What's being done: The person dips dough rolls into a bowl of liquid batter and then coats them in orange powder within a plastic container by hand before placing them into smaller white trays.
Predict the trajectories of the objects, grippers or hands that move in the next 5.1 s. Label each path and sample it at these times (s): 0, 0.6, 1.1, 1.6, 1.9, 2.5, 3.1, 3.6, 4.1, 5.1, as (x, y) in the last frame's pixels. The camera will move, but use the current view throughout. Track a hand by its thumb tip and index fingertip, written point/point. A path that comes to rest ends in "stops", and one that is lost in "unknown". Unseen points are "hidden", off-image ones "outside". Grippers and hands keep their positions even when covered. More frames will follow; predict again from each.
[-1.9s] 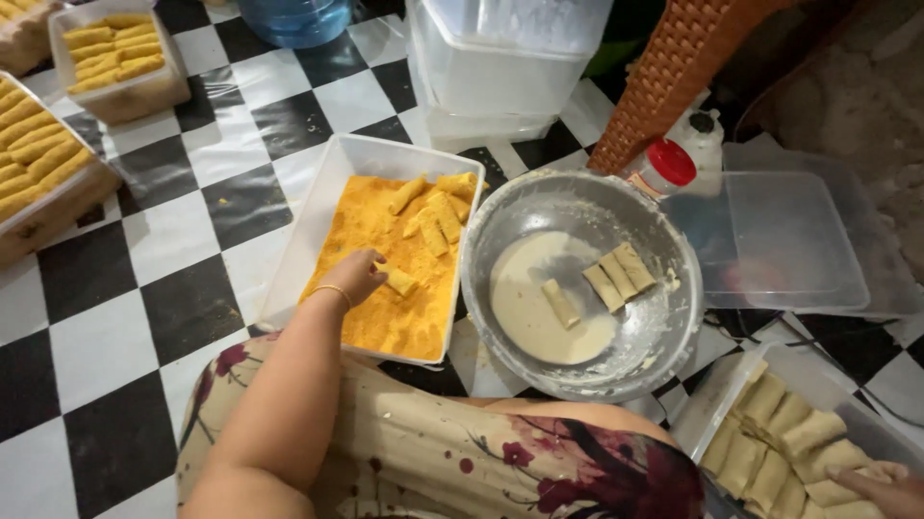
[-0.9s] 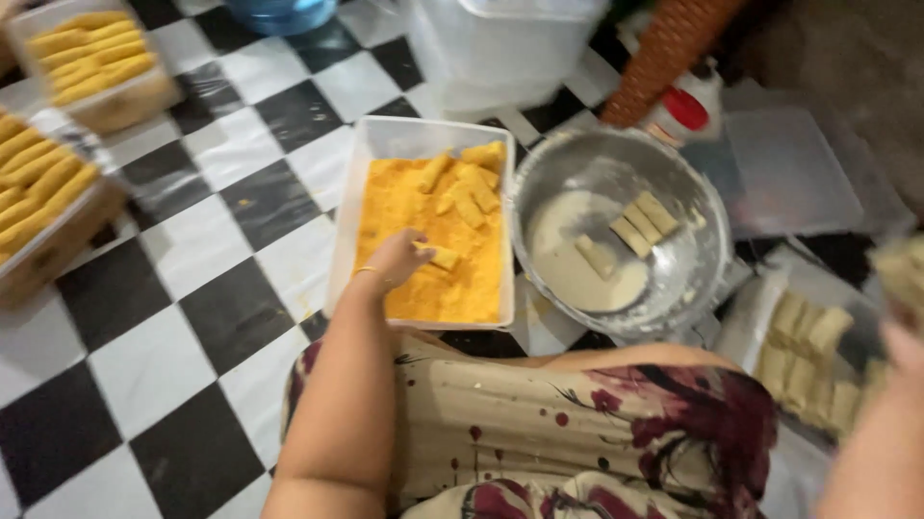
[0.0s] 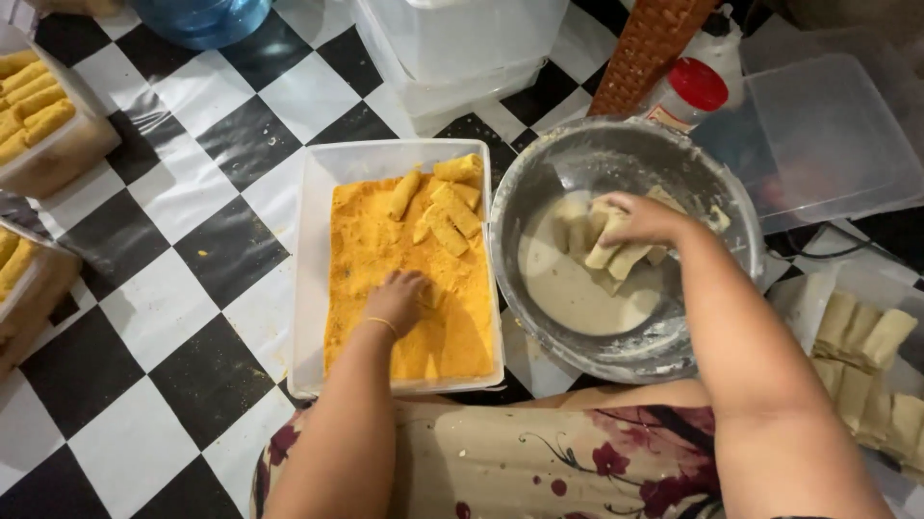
dough roll: (424, 296) (348, 229) (360, 218) stops
bunch of pale dough rolls: (612, 238) (590, 214) stops
dough roll: (562, 273) (537, 272) (559, 296) (581, 263) (575, 234) (464, 315) (464, 321) (480, 326) (398, 274) (398, 274)
dough roll: hidden hidden hidden hidden hidden (602, 265) (600, 263) (623, 242) (557, 243) (460, 331)
left hand: (416, 299)/(422, 284) (371, 247)/(339, 248) (455, 315)/(438, 309) (458, 370)/(452, 332) (418, 358)/(406, 342) (477, 307)/(462, 294) (458, 271)/(453, 278) (473, 342)/(474, 326) (428, 328)/(413, 317) (457, 277)/(453, 289)
right hand: (600, 242)/(599, 202) (530, 271)/(539, 259) (549, 295)/(552, 294) (574, 238)/(564, 252) (558, 247)/(569, 201) (604, 244)/(599, 237) (600, 277)/(609, 255) (607, 224)/(608, 228) (561, 273)/(558, 228) (543, 246)/(565, 237)

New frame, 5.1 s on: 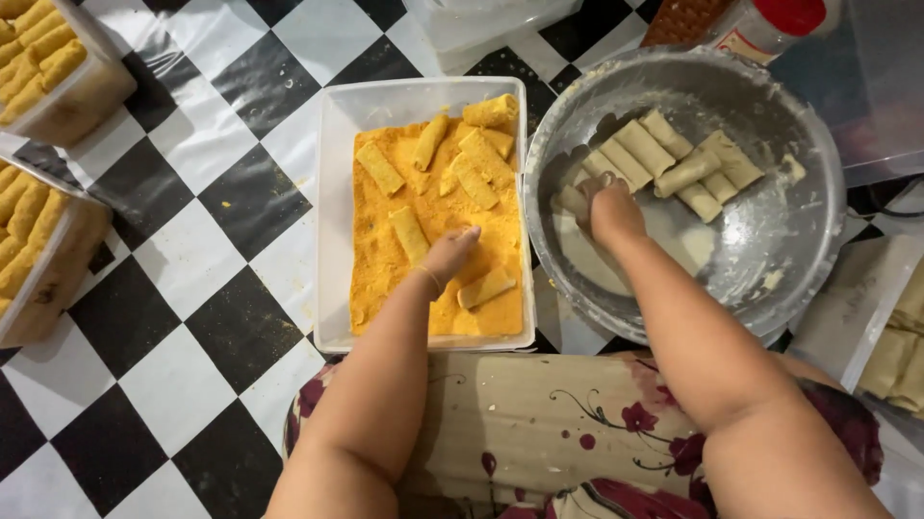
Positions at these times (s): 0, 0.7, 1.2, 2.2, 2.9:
dough roll: (487, 288) (499, 270) (386, 175) stops
dough roll: (577, 202) (625, 176) (549, 216) (490, 244) (419, 187)
left hand: (482, 232)/(479, 244) (497, 277)/(486, 264) (490, 311)/(479, 302) (499, 247)/(501, 247) (445, 205)/(422, 194)
right hand: (578, 195)/(602, 185) (610, 151)/(626, 146) (532, 243)/(526, 204) (697, 192)/(696, 179) (682, 201)/(689, 189)

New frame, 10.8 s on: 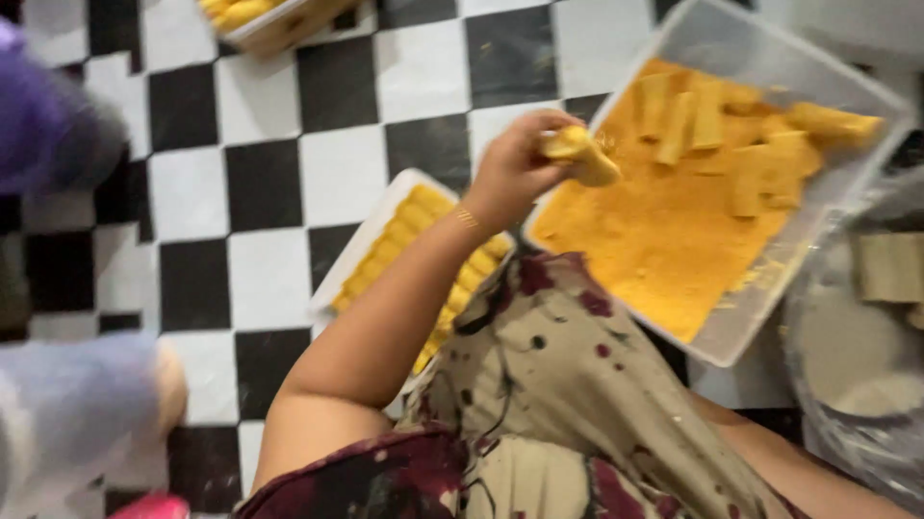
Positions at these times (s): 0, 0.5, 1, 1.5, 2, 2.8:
orange coated roll: (583, 154) (424, 335) hidden hidden hidden hidden
left hand: (572, 176)/(563, 139) (424, 330)/(407, 310) (506, 251)/(505, 218) (648, 249)/(639, 233) (640, 137)/(640, 142) (707, 225)/(702, 199)

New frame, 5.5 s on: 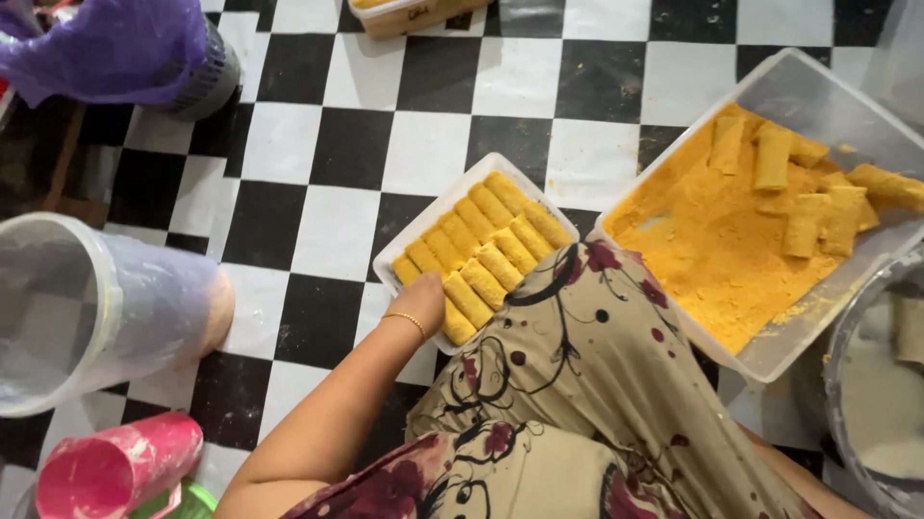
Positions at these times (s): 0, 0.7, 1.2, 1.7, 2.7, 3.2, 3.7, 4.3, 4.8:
orange coated roll: (772, 159) (772, 159) (772, 159) (772, 159) (678, 164) (499, 189) (521, 184) stops
left hand: (438, 296)/(435, 292) (486, 246)/(497, 239) (464, 268)/(471, 261) (539, 211)/(557, 194) (650, 171)/(661, 136) (493, 184)/(464, 171) (520, 187)/(505, 162) (822, 171)/(830, 148) (772, 208)/(752, 207)

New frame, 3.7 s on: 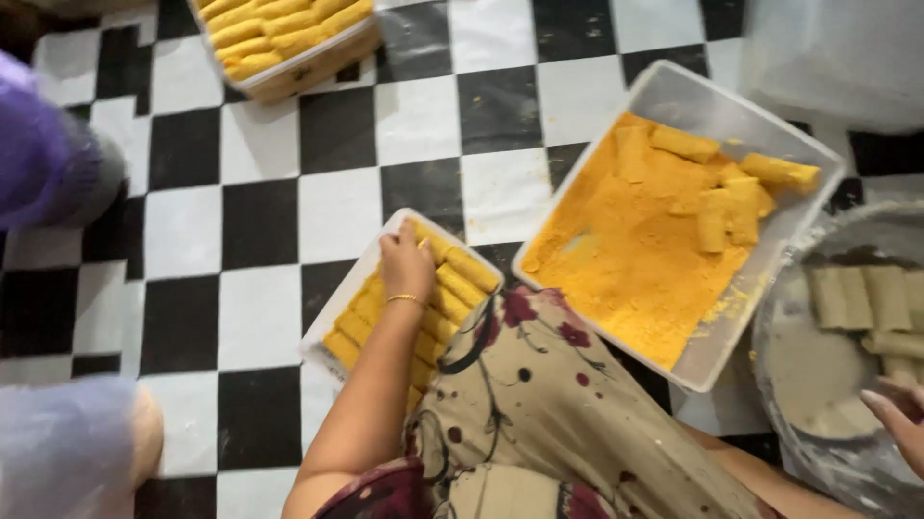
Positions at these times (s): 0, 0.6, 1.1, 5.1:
left hand: (425, 246)/(405, 224) (695, 171)/(697, 148) (662, 213)/(647, 214) (405, 282)/(382, 279)
right hand: (869, 398)/(879, 383) (871, 419)/(881, 409) (878, 417)/(886, 402) (867, 392)/(880, 374)

